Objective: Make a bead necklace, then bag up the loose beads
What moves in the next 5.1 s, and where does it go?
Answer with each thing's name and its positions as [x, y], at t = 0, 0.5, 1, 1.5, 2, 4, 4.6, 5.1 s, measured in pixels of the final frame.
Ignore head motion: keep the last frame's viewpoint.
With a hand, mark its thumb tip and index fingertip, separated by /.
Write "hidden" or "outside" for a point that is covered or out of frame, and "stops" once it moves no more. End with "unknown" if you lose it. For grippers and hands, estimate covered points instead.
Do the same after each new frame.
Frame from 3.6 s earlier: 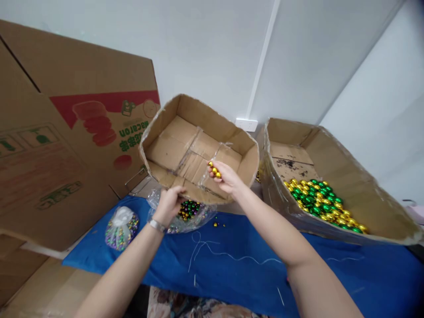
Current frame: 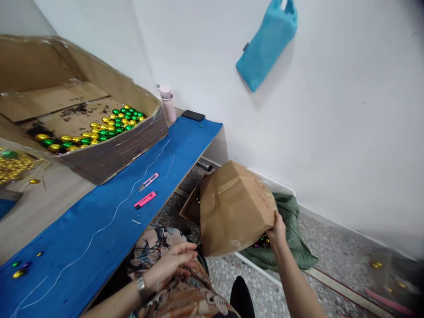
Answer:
shallow taped cardboard box: [235, 208] [224, 203] [220, 200] [241, 201] [285, 205] [262, 183] hidden hidden
right hand: [274, 210]/[270, 212] [255, 218]/[255, 221] [251, 220]/[248, 221] [284, 214]/[277, 211] [251, 226]/[251, 226] unknown

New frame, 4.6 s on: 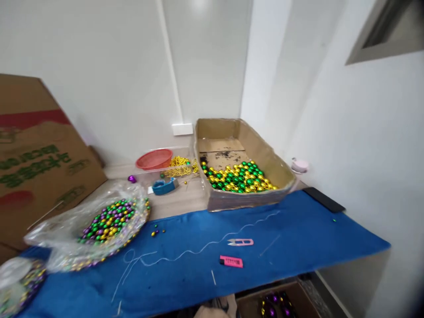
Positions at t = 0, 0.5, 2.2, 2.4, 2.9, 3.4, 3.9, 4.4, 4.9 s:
clear plastic bag: [89, 230] [89, 230] [50, 201] [64, 212] [102, 198] stops
large purple bead: [132, 179] [132, 179] [132, 179] [132, 179] [132, 179] [132, 179] [132, 179] [133, 178] [116, 174]

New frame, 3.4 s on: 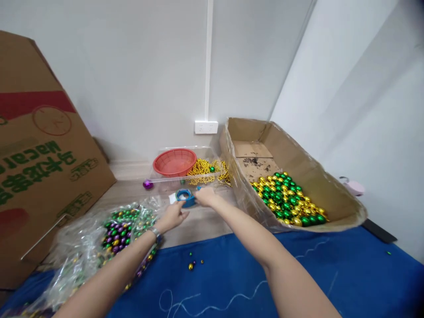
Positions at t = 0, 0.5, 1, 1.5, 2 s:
large purple bead: [148, 185] [148, 185] [149, 183] [131, 181] [104, 177]
left hand: [187, 211]/[188, 204] [158, 163]/[157, 163] [150, 183]/[147, 179] unknown
right hand: [197, 199]/[197, 197] [213, 168]/[211, 168] [204, 170]/[203, 171] [188, 186]/[180, 186] [184, 185]/[181, 185]

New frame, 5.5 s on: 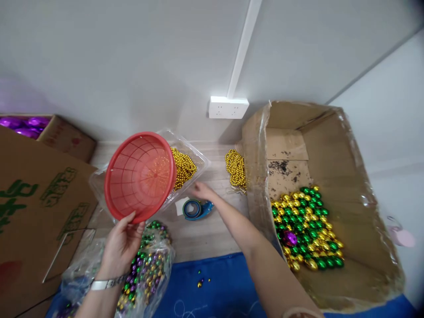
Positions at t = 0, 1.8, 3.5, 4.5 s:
red plastic basket: [140, 177] [95, 170] [124, 189] [89, 202]
clear plastic tray with gold bead strands: [174, 168] [170, 178] stops
left hand: [137, 214]/[132, 214] [93, 237]/[85, 234] [112, 268]/[106, 262] [64, 315]/[51, 306]
right hand: [190, 190]/[192, 185] [188, 219]/[183, 218] unknown

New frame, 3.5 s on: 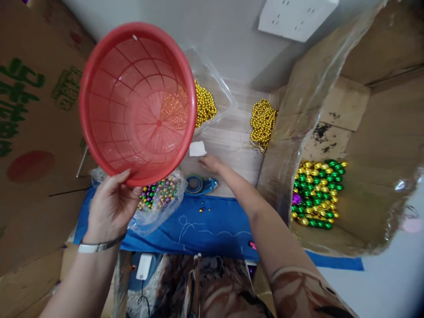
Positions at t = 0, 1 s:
red plastic basket: [138, 104] [96, 106]
left hand: [131, 175]/[126, 167] [95, 195]/[81, 184]

